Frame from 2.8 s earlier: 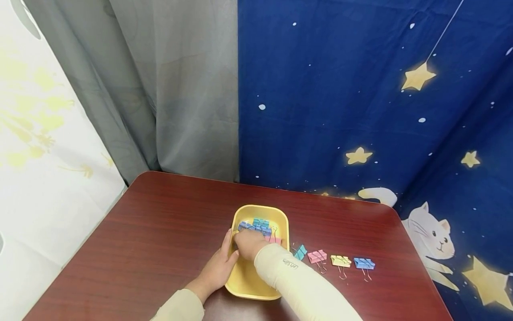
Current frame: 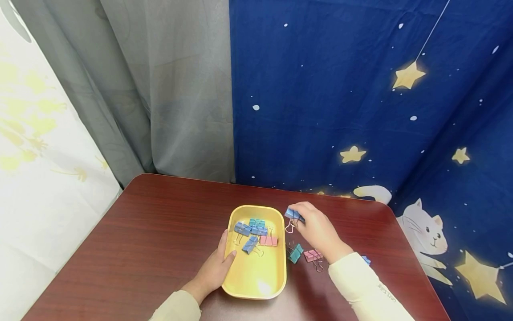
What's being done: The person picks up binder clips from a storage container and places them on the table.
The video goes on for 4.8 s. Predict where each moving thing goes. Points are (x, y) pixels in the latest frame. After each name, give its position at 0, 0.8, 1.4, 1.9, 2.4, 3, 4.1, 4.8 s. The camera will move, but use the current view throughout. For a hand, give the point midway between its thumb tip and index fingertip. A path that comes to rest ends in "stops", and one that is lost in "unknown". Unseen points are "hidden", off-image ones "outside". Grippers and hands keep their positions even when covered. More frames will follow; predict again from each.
blue binder clip: (294, 215) (333, 219) (358, 229) (374, 242) (384, 252) (384, 260) stops
right hand: (287, 216) (327, 219) (352, 229) (369, 242) (379, 253) (380, 260) stops

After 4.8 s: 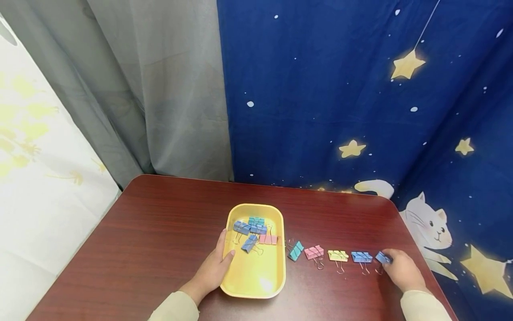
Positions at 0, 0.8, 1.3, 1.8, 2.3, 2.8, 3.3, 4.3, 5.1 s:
right hand: (381, 260) (350, 238) (319, 231) (294, 230) (272, 234) (254, 239) (247, 243) (242, 250) (241, 251)

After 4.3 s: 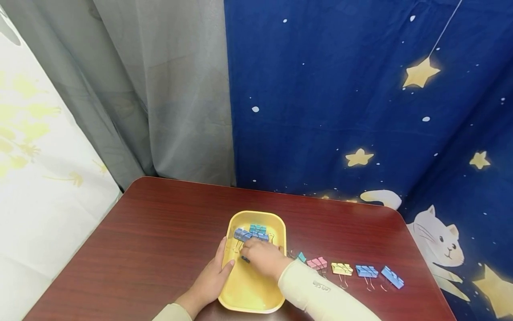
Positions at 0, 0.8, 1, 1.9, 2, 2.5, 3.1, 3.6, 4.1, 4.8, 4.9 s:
blue binder clip: (245, 258) (246, 258) (246, 258) (248, 256) (247, 255) (253, 249) (266, 246) (284, 249) (295, 261) (298, 276) (297, 278)
right hand: (242, 259) (241, 259) (241, 260) (241, 259) (241, 258) (247, 252) (260, 247) (276, 251) (288, 263) (291, 280) (291, 283)

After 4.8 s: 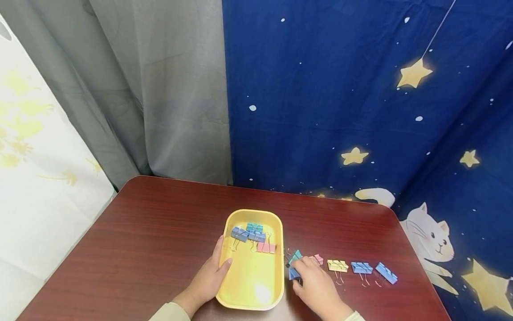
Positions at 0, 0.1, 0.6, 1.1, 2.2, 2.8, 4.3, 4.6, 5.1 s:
blue binder clip: (295, 273) (294, 275) (292, 281) (288, 284) (289, 286) stops
right hand: (288, 277) (288, 280) (287, 285) (285, 287) (281, 286) (284, 276) (262, 250) (259, 250) (258, 251)

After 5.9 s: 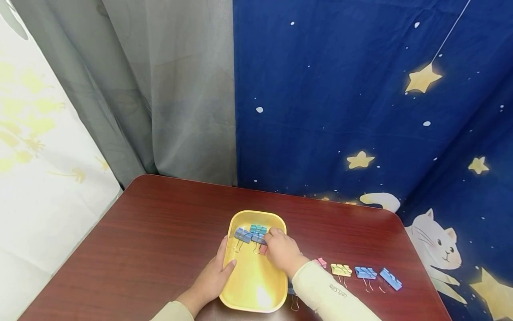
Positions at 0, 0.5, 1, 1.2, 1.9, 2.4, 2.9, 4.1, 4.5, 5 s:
pink binder clip: (264, 250) (261, 252) hidden hidden hidden hidden (265, 261) (290, 255) (296, 260) (303, 265)
right hand: (264, 247) (260, 251) (260, 260) (260, 260) (260, 260) (259, 269) (264, 266) (287, 260) (295, 264) (304, 270)

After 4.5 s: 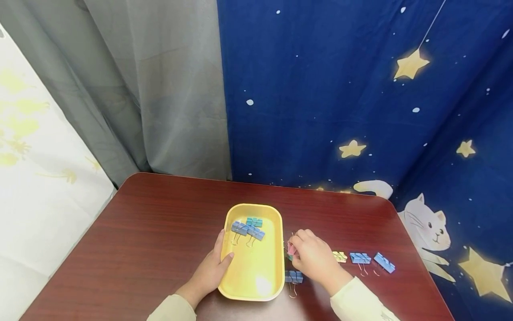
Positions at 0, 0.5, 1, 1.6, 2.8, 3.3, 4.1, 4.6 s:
pink binder clip: (292, 250) (299, 255) (304, 262) (308, 272) (312, 281) (311, 283) stops
right hand: (292, 254) (300, 260) (305, 269) (308, 276) (314, 285) (312, 285) (311, 286) (308, 286)

